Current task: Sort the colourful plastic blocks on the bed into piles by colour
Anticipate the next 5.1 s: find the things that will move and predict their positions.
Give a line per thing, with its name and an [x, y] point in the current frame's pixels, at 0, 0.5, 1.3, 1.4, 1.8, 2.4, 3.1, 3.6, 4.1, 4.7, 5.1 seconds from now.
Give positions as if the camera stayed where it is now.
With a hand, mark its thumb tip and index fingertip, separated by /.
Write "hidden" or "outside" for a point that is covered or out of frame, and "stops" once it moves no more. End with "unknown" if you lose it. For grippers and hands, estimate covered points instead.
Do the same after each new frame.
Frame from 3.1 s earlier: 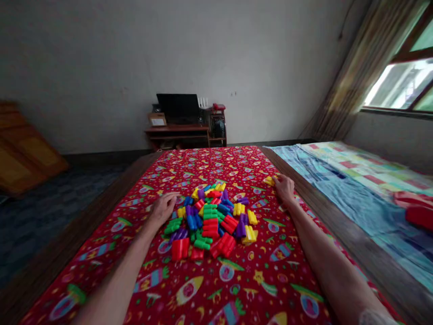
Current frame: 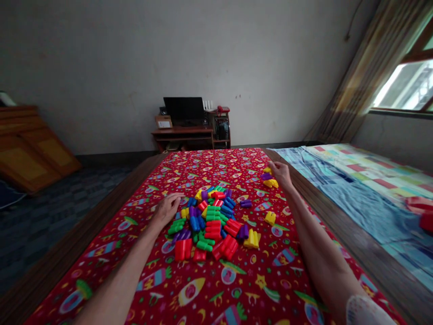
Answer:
yellow plastic block: [268, 170] [216, 190] [272, 177] hidden hidden hidden hidden hidden hidden hidden hidden
yellow plastic block: hidden hidden hidden hidden [213, 195] [271, 166] [270, 177] hidden hidden hidden hidden
yellow plastic block: [199, 195] [199, 195] [199, 195] [199, 195] [197, 195] [197, 195] [197, 191] [237, 176] [276, 174] hidden hidden
yellow plastic block: hidden hidden hidden hidden hidden [211, 195] [211, 195] [211, 195] [211, 195] [210, 195] [219, 185]
left hand: [181, 197]/[185, 199] [221, 200]/[220, 203] [200, 198]/[203, 193] [202, 200]/[204, 194] [199, 199]/[197, 193] [196, 195]/[193, 186] [197, 192]/[192, 182] [197, 192]/[196, 183] [172, 198]/[176, 193] [174, 198]/[179, 195] [180, 191]/[185, 189]
right hand: [267, 161]/[266, 169] [214, 180]/[212, 185] [273, 170]/[269, 168] [260, 169]/[255, 166] [217, 201]/[208, 196] [276, 167]/[273, 167] [268, 167]/[267, 171] [239, 180]/[237, 173] [274, 170]/[276, 172] [213, 199]/[208, 198] [220, 185]/[218, 186]

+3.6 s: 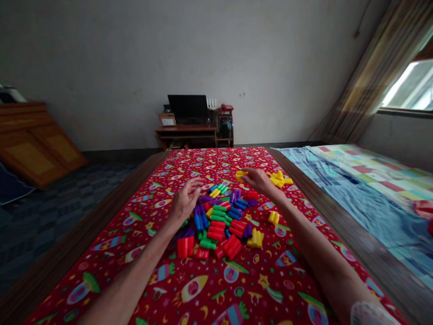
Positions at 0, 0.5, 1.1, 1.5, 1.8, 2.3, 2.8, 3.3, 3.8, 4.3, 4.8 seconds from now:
yellow plastic block: [273, 218] [273, 218] [273, 218] [273, 218] [273, 218] [273, 218] [273, 218] [284, 188] [280, 188] hidden hidden
yellow plastic block: [241, 175] [281, 173] hidden hidden hidden hidden hidden hidden hidden hidden hidden
yellow plastic block: [215, 193] [215, 193] [213, 193] [223, 183] [216, 190] [289, 179] [289, 182] hidden hidden hidden hidden
green plastic block: [223, 189] [223, 189] [220, 190] [218, 192] [207, 196] [205, 200] stops
yellow plastic block: [209, 212] [209, 212] [209, 212] [209, 212] [209, 212] [209, 212] [209, 212] [209, 212] [209, 212] [220, 204] [231, 196]
left hand: [201, 189]/[200, 181] [176, 195]/[180, 190] [178, 195]/[183, 193] [184, 189]/[189, 187] [215, 199]/[214, 192] [198, 191]/[202, 189] [189, 192]/[193, 194] stops
right hand: [243, 179]/[241, 172] [278, 170]/[280, 172] [216, 197]/[212, 196] [224, 183]/[222, 184] [217, 188]/[216, 189] [287, 179]/[290, 180] [257, 201]/[255, 198] [281, 193]/[274, 187] [249, 195]/[245, 192] [217, 214]/[211, 216] [236, 193]/[229, 190]

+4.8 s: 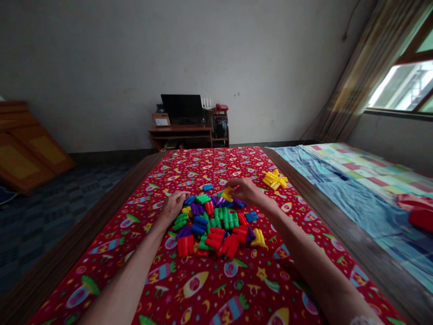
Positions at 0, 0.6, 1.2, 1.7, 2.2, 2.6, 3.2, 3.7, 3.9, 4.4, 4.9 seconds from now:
yellow plastic block: [228, 194] [280, 171] [277, 174] hidden hidden hidden hidden hidden hidden hidden hidden
purple plastic block: [224, 201] [283, 191] [283, 191] [253, 200] hidden hidden hidden hidden hidden hidden hidden
yellow plastic block: [187, 210] [187, 210] [187, 210] [187, 210] [208, 193] [228, 177] [266, 170] [263, 172] [263, 172] hidden hidden
yellow plastic block: [258, 238] [258, 238] [258, 238] [258, 238] [258, 238] [258, 238] [258, 238] [258, 238] [256, 237] [274, 179] hidden
left hand: [187, 194]/[191, 195] [187, 193]/[191, 195] [186, 194]/[191, 195] [186, 194]/[191, 195] [177, 192]/[184, 187] [180, 193]/[186, 190] stops
right hand: [233, 192]/[226, 188] [283, 173]/[281, 169] [285, 182]/[284, 183] [259, 202]/[261, 202] [187, 216]/[185, 217] [224, 182]/[224, 173] [265, 169]/[266, 170] [233, 203]/[235, 208] [253, 239]/[248, 229] [272, 187]/[267, 179] [259, 188]/[257, 188]

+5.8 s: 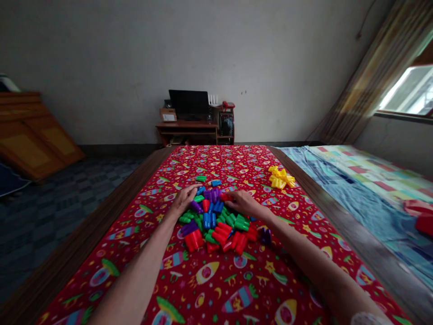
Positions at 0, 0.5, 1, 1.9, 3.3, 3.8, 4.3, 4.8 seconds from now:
red plastic block: [225, 197] [293, 204] [297, 204] [297, 204] [297, 204] [297, 204] [297, 204] hidden
red plastic block: hidden [246, 214] [246, 214] hidden [294, 192] [297, 195] [300, 200] hidden
red plastic block: [252, 233] [252, 233] [252, 233] [252, 233] [252, 233] [252, 233] [254, 236] [293, 198]
right hand: [228, 202]/[228, 202] [290, 200]/[299, 209] [255, 206]/[251, 204] [244, 230]/[243, 225] [300, 196]/[294, 197] [286, 202]/[280, 200] [254, 238]/[247, 231] [289, 198]/[288, 194]

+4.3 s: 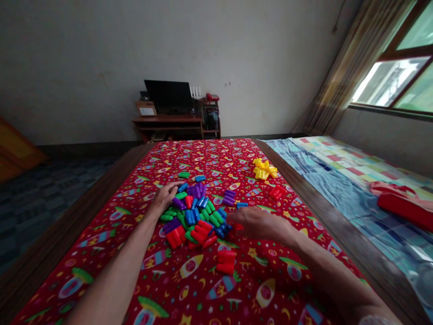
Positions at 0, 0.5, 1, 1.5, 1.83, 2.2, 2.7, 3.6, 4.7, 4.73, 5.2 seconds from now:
red plastic block: [237, 227] [274, 188] [278, 191] hidden hidden hidden hidden hidden hidden hidden hidden
red plastic block: [201, 232] [201, 232] [244, 201] [271, 180] [282, 192] [278, 193] hidden hidden hidden hidden hidden
red plastic block: [176, 237] [176, 237] [176, 237] [176, 237] [176, 237] [176, 237] [176, 237] [176, 237] [217, 224] [219, 224] [275, 193]
red plastic block: [209, 242] [209, 242] [209, 242] [209, 242] [209, 242] [209, 242] [218, 227] [234, 201] [278, 197] [278, 197] hidden
left hand: [177, 188]/[183, 185] [178, 188]/[183, 185] [179, 187]/[184, 184] [178, 187]/[184, 185] [179, 188]/[185, 184] [176, 193]/[186, 188] [204, 230]/[210, 223] [235, 206]/[233, 194] [214, 220]/[210, 201] [215, 221]/[212, 202] [186, 241]/[192, 232]
right hand: [237, 228]/[230, 223] [271, 188]/[270, 185] [201, 245]/[193, 238] [265, 187]/[268, 188] [288, 196]/[288, 196] [279, 193]/[278, 195] [228, 227]/[220, 222] [245, 195]/[240, 194] [218, 233]/[213, 225] [215, 237]/[210, 227] [278, 186]/[277, 185]

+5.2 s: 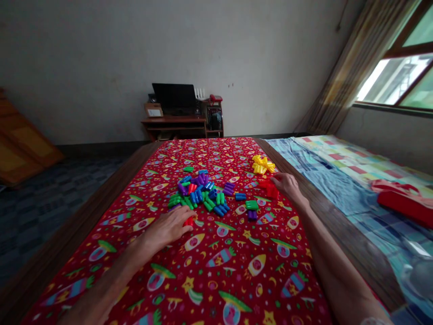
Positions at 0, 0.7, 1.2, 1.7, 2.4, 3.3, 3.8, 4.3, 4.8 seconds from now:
red plastic block: [191, 189] [191, 189] [191, 189] [191, 189] [197, 198] [214, 197] [225, 197] [281, 185] [278, 184]
red plastic block: [189, 221] [234, 187] [279, 182] [266, 184] hidden hidden hidden hidden hidden
left hand: [190, 225]/[195, 218] [210, 205]/[213, 199] [185, 195]/[189, 189] [195, 182]/[193, 180] [191, 200]/[188, 198] [210, 196]/[216, 192] [224, 195]/[221, 188] [244, 224]/[251, 217] [215, 197]/[214, 195]
right hand: [273, 179]/[272, 178] [235, 193]/[230, 184] [283, 177]/[283, 185] [270, 172]/[270, 180] [248, 184]/[252, 193] [232, 202]/[231, 206] [230, 199]/[227, 197] [288, 193]/[287, 193] [270, 189]/[269, 190]

